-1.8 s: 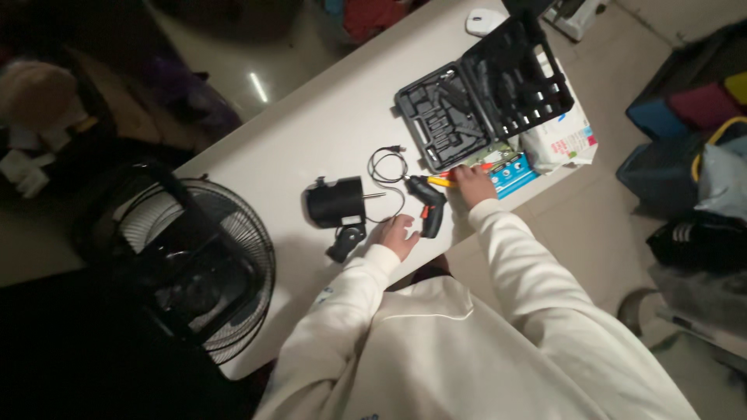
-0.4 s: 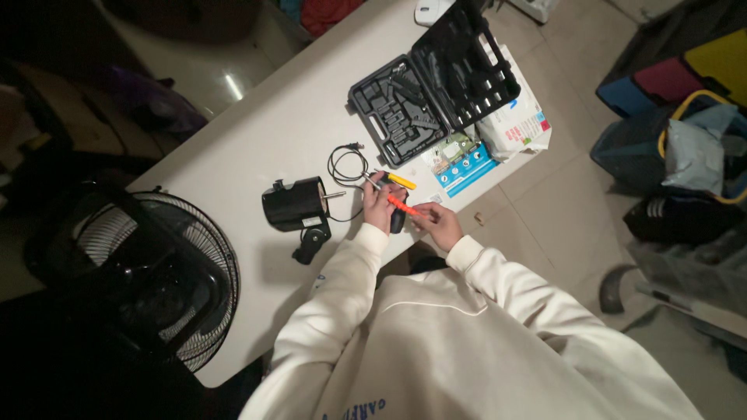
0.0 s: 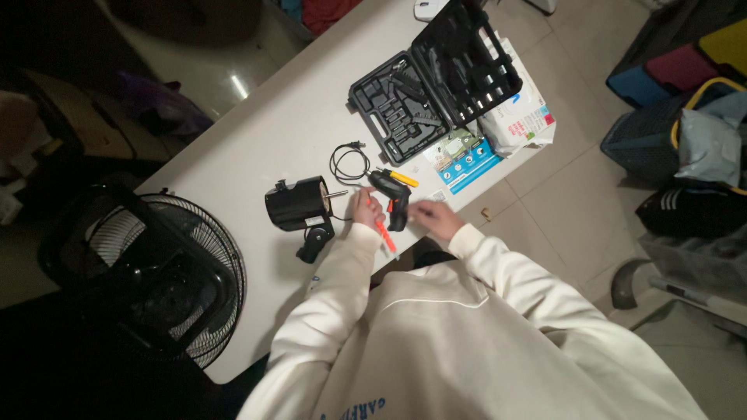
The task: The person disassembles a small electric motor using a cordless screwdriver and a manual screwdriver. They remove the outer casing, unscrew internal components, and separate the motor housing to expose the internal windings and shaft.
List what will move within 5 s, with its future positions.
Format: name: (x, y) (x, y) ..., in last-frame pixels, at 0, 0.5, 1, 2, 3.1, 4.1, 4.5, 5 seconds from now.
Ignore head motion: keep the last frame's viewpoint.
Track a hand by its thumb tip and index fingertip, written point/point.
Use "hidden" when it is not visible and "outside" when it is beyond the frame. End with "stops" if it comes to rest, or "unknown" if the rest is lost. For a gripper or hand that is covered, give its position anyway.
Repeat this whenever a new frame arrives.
black cordless screwdriver: (394, 195) (403, 198) (442, 191) (446, 186) (492, 187) (475, 199) (449, 200) (444, 195)
orange flexible extension shaft: (384, 233) (377, 223) (385, 213) hidden (384, 189) (392, 208) stops
short dark screwdriver bit: hidden hidden (398, 167) (400, 160) (442, 150) (428, 164) stops
left hand: (363, 189)/(372, 190) (365, 188)/(374, 187) (379, 166)/(390, 166) (401, 164)/(401, 164) (431, 160)/(430, 158) (349, 169)/(357, 163) (351, 199)/(354, 196) (367, 216)/(362, 212)
right hand: (413, 214)/(408, 210) (397, 205)/(407, 198) (434, 204)/(440, 188) (443, 202)/(451, 183) (483, 199)/(495, 192) (468, 210)/(477, 200) (443, 214)/(452, 200) (442, 204)/(440, 195)

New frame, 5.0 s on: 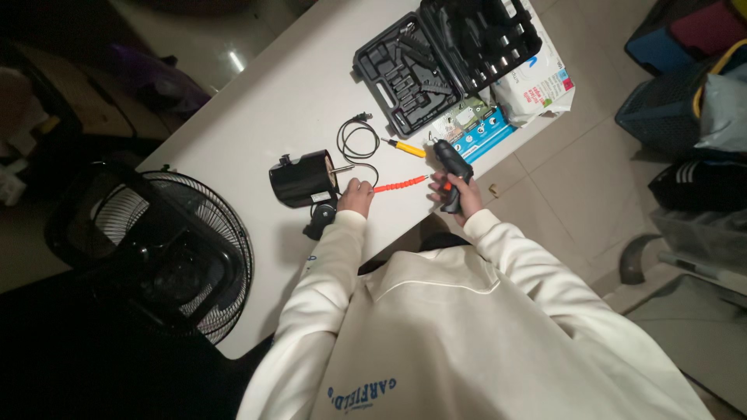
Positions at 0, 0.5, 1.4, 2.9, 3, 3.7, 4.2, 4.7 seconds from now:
black cordless screwdriver: (454, 168) (439, 176) (437, 183) (489, 148) (482, 147) (398, 177) (323, 215) (307, 228)
silver bit holder with bit: hidden hidden (396, 166) hidden (429, 111) (350, 163) (279, 197) (257, 220)
left hand: (374, 192)/(369, 188) (363, 185)/(369, 176) (390, 163)/(386, 154) (428, 106)/(425, 108) (423, 106)/(426, 110) (340, 160)/(344, 158) (263, 201)/(256, 186) (226, 226)/(220, 212)
right hand: (451, 177)/(449, 168) (432, 190)/(439, 179) (434, 197)/(435, 188) (479, 165)/(484, 158) (470, 163)/(474, 157) (397, 192)/(401, 177) (338, 220)/(338, 207) (325, 232)/(324, 219)

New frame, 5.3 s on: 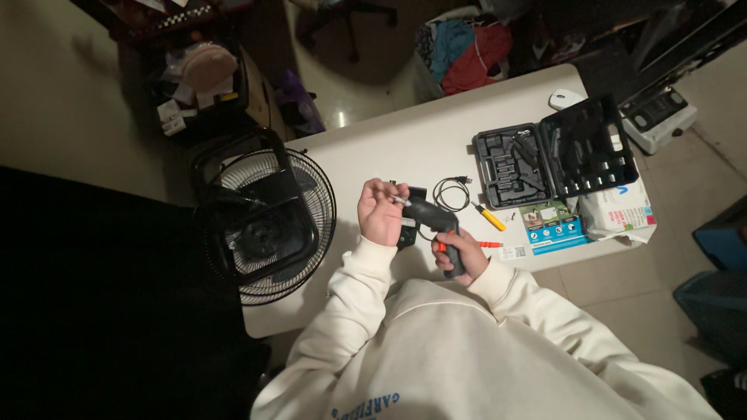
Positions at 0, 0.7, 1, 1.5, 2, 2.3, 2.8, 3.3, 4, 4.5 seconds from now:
black cordless screwdriver: (437, 220) (493, 220) (479, 228) (480, 223) (483, 223) (476, 215) (483, 216) stops
black fan motor with cord: (409, 208) (397, 204) (395, 201) (397, 204) (390, 187) (377, 182) (426, 209) (429, 212) (410, 205) (387, 203)
silver bit holder with bit: (398, 199) (439, 201) (451, 202) (448, 203) (448, 205) hidden hidden hidden hidden hidden
left hand: (384, 190)/(381, 186) (412, 215)/(370, 193) (423, 218)/(379, 186) (407, 222)/(376, 186) (372, 203)/(387, 192) (346, 200)/(376, 184) (380, 204)/(400, 188) (354, 213)/(394, 200) (380, 222)/(410, 200) (380, 213)/(357, 185)
right hand: (442, 237)/(438, 232) (484, 229)/(490, 228) (474, 236)/(478, 235) (476, 233)/(482, 230) (480, 235)/(501, 225) (460, 225)/(462, 210) (461, 208)/(438, 183) (460, 224)/(461, 169) (405, 244)/(455, 201) (425, 230)/(430, 198)

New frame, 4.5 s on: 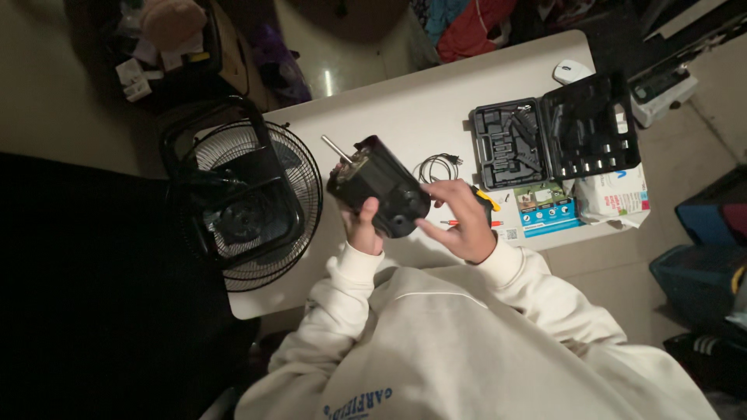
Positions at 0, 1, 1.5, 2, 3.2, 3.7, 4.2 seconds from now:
black fan motor with cord: (381, 188) (387, 196) (395, 208) (397, 202) (385, 205) (388, 207) (393, 206)
small black knob: (413, 199) (422, 216) (427, 228) (429, 225) (419, 225) (415, 225) (426, 225)
left hand: (373, 201)/(349, 169) (391, 199)/(361, 168) (393, 209)/(378, 178) (393, 200)/(379, 177) (380, 210)/(365, 177) (380, 207)/(369, 182) (393, 213)/(363, 175)
right hand: (421, 222)/(427, 189) (413, 226)/(420, 208) (418, 240)/(422, 219) (420, 239)/(420, 206) (409, 233)/(436, 230) (409, 233)/(427, 228) (419, 226)/(440, 232)

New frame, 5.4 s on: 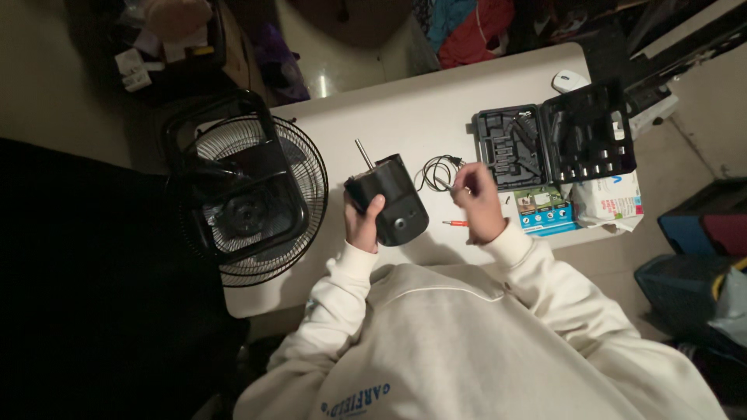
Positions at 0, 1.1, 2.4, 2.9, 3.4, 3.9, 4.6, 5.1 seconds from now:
black fan motor with cord: (388, 202) (457, 195) (423, 191) (412, 192) (400, 215) (406, 203) (400, 222) (378, 209)
small black knob: (468, 186) (544, 212) (531, 207) stops
left hand: (380, 198)/(367, 179) (447, 185)/(451, 177) (357, 168)/(381, 154) (356, 173)/(355, 165) (356, 172)/(370, 179) (373, 186)/(387, 191) (367, 189)/(377, 195) (384, 202)/(390, 207)
right hand: (453, 192)/(458, 177) (532, 219)/(547, 206) (462, 216)/(456, 168) (455, 220)/(453, 179) (457, 230)/(445, 194) (418, 280)/(479, 206) (410, 282)/(472, 217) (490, 188)/(505, 180)

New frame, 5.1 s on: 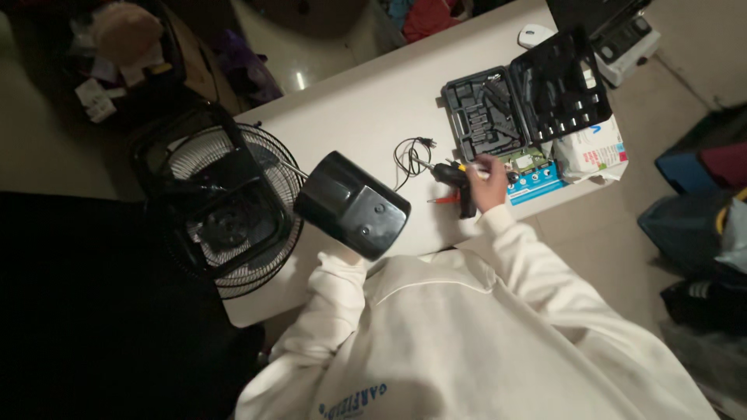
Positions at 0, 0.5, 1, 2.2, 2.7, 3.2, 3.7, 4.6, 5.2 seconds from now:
black cordless screwdriver: (459, 182) (459, 172) (492, 170) (475, 229) (472, 203) (467, 212) (463, 217) (460, 217) (462, 234)
black fan motor with cord: (351, 207) (360, 216) (374, 224) (375, 199) (374, 191) (372, 196) (371, 198) (367, 195) (371, 200)
silver bit holder with bit: (425, 165) (422, 158) (437, 154) (424, 223) (420, 210) (416, 216) (412, 219) (409, 217) (411, 229)
left hand: (356, 198)/(364, 202) (359, 201)/(356, 205) (359, 193)/(353, 197) (319, 180)/(328, 184) (315, 181)/(327, 182) (314, 184)/(326, 185) (314, 185)/(327, 185) (313, 184)/(323, 185) (317, 181)/(334, 185)
right hand: (465, 167)/(480, 156) (452, 180)/(472, 166) (492, 183)/(507, 168) (511, 244)/(496, 213) (493, 227)/(492, 184) (492, 235)/(478, 191) (487, 238)/(473, 196) (490, 222)/(488, 200) (506, 229)/(485, 220)

